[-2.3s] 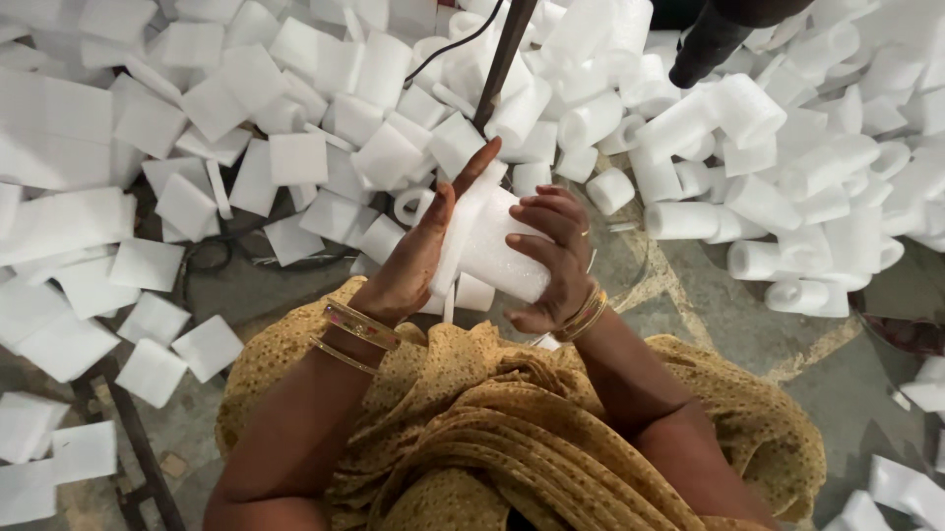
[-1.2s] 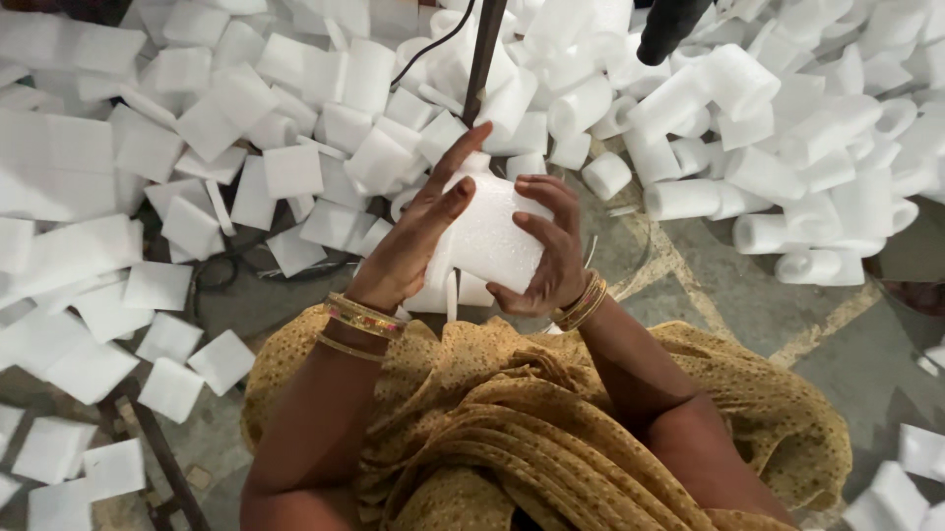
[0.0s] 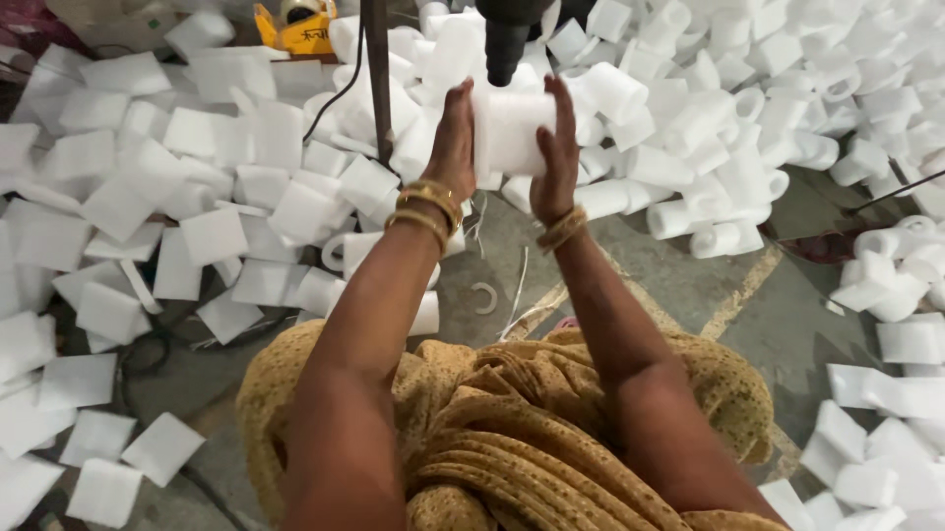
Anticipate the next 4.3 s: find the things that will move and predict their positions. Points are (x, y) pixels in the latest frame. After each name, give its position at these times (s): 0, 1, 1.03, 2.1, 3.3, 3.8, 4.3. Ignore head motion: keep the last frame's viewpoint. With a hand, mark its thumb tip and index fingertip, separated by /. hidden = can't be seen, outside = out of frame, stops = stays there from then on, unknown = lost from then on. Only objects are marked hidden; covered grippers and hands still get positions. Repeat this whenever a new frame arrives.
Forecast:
white foam tube with square base: (511, 134) (447, 221) (448, 224) hidden hidden hidden hidden
white hollow foam tube: hidden (425, 268) (425, 268) (425, 268) (435, 275) (457, 292) (490, 294)
flat white foam square: hidden hidden hidden hidden (394, 287) (396, 254) (406, 264)
left hand: (461, 85)/(487, 82) (395, 165)/(424, 166) (393, 165)/(414, 167) (319, 289)/(320, 287) (411, 304)/(396, 271) (394, 210)/(396, 210) (417, 263)/(424, 237)
right hand: (539, 133)/(552, 80) (483, 209)/(475, 176) (481, 212)/(473, 185) (473, 238)/(482, 208) (451, 268)/(453, 259) (445, 266)/(440, 218) (462, 271)/(453, 238)

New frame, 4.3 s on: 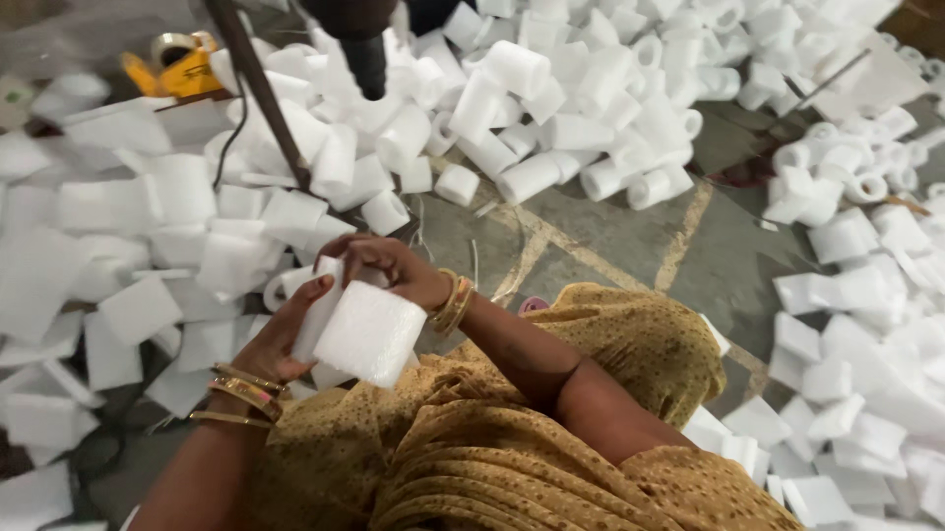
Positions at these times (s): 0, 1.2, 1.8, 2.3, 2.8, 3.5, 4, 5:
white hollow foam tube: (371, 333) (214, 346) (213, 358) (284, 276) (329, 229) (353, 140) (360, 144) (242, 354)
flat white foam square: (317, 308) (275, 324) (295, 307) (307, 281) (358, 247) (401, 173) (392, 178) (311, 294)
left hand: (325, 306)/(334, 274) (238, 278)/(303, 259) (264, 264)/(329, 245) (254, 250)/(312, 224) (294, 210)/(365, 198) (311, 147)/(399, 127) (304, 156)/(391, 135) (308, 350)/(302, 228)
right hand: (365, 306)/(346, 274) (365, 327)/(305, 220) (367, 357)/(319, 226) (356, 289)/(377, 185) (375, 254)/(392, 165) (404, 166)/(411, 84) (405, 167)/(416, 90) (414, 338)/(379, 241)

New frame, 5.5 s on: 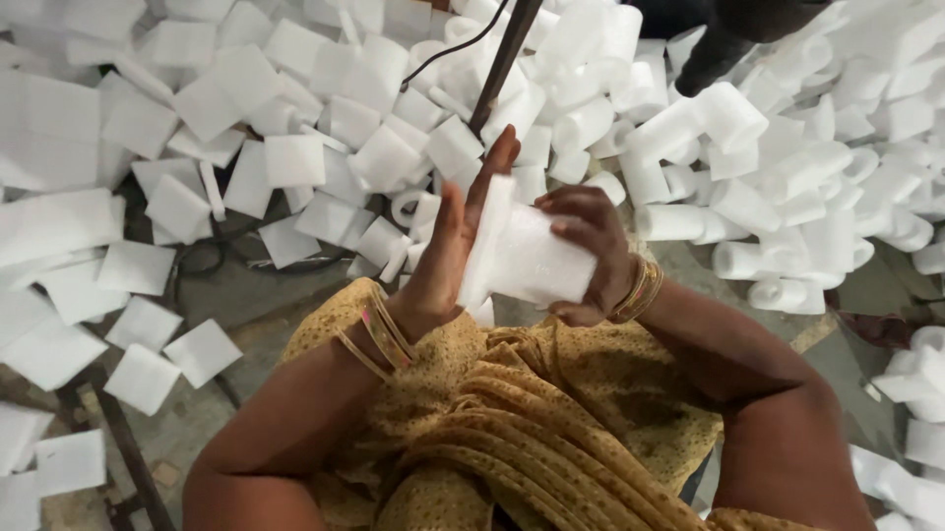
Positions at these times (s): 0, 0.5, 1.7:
white hollow foam tube: (543, 258) (533, 250) (597, 164)
flat white foam square: (486, 242) (486, 244) (548, 154)
left hand: (442, 193)/(505, 135) (477, 187)/(517, 130) (483, 132)/(499, 118)
right hand: (551, 299)/(556, 219) (531, 285)/(547, 221) (589, 216)/(633, 136)

